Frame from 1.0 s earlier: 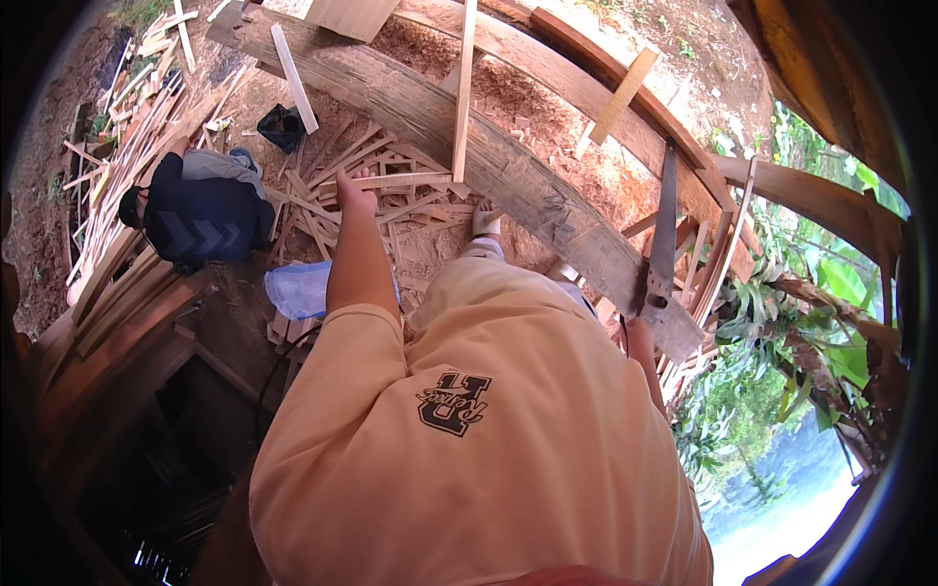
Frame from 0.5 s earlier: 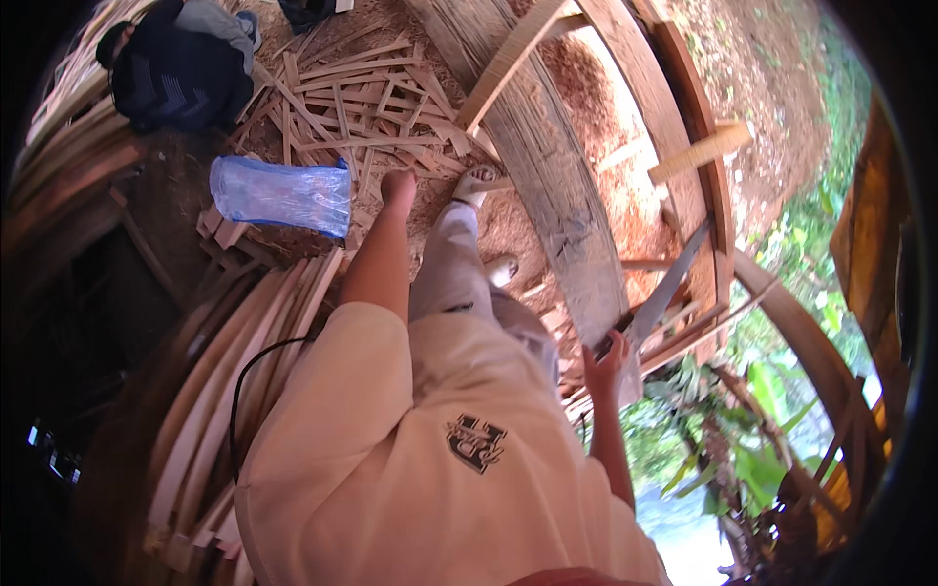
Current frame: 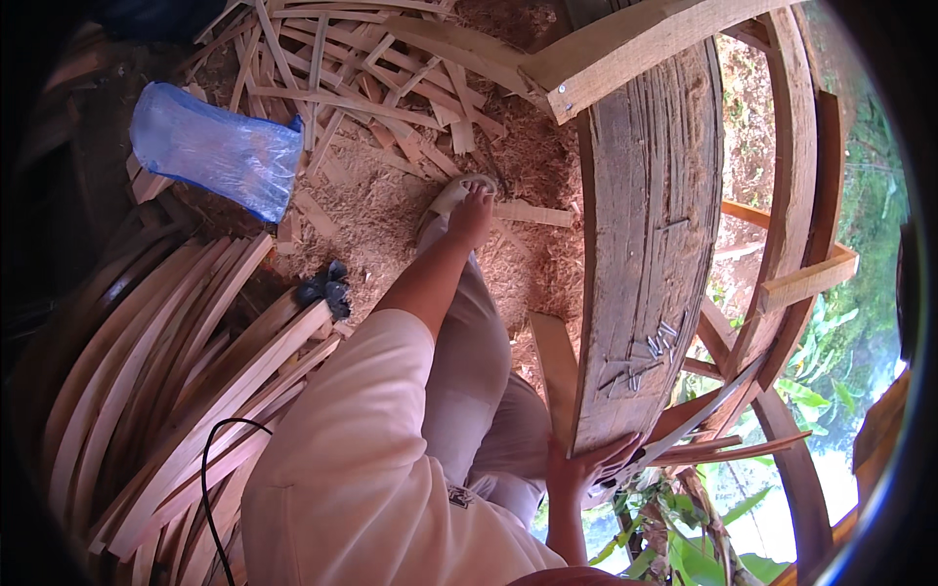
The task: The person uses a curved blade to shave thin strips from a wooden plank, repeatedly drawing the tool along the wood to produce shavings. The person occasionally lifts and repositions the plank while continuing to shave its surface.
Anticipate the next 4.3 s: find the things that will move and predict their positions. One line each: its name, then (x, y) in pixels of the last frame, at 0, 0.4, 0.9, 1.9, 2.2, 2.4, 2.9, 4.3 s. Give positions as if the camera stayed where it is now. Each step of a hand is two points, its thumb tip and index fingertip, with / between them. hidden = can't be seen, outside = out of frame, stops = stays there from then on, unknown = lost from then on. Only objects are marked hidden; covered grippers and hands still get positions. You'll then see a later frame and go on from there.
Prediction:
long L-shaped wooden batten: (689, 26) (689, 26) (689, 26) outside outside outside hidden hidden
short wooden batten: (525, 214) (520, 222) (507, 552) hidden hidden hidden hidden hidden
left hand: (488, 220)/(490, 199) (482, 218)/(483, 209) (399, 259)/(390, 242) (686, 15)/outside (649, 13)/outside outside unknown
right hand: (550, 435)/(638, 438) (549, 433)/(631, 436) (530, 417)/(619, 399) (660, 577)/(692, 534) outside/(652, 579) outside outside/(653, 580) outside

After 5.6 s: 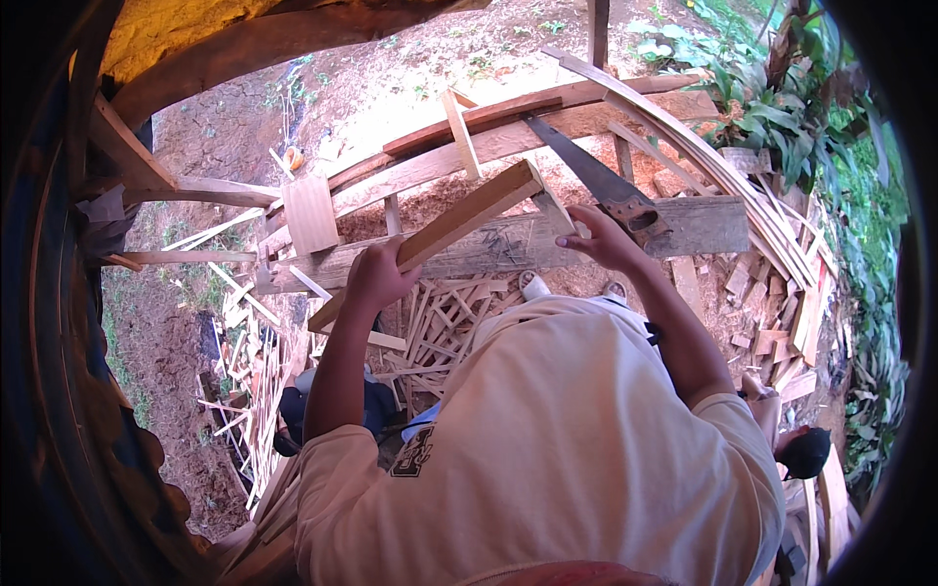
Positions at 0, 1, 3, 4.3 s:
long L-shaped wooden batten: (418, 245) (453, 264) (317, 289) (386, 237)
short wooden batten: (553, 208) hidden (322, 190) (382, 144)
left hand: (417, 267)/(403, 250) (454, 279)/(434, 258) (321, 274)/(323, 287) (380, 211)/(382, 220)
right hand: (557, 244)/(560, 214) (487, 201)/(504, 154) (675, 321)/(682, 322) (681, 372)/(687, 375)

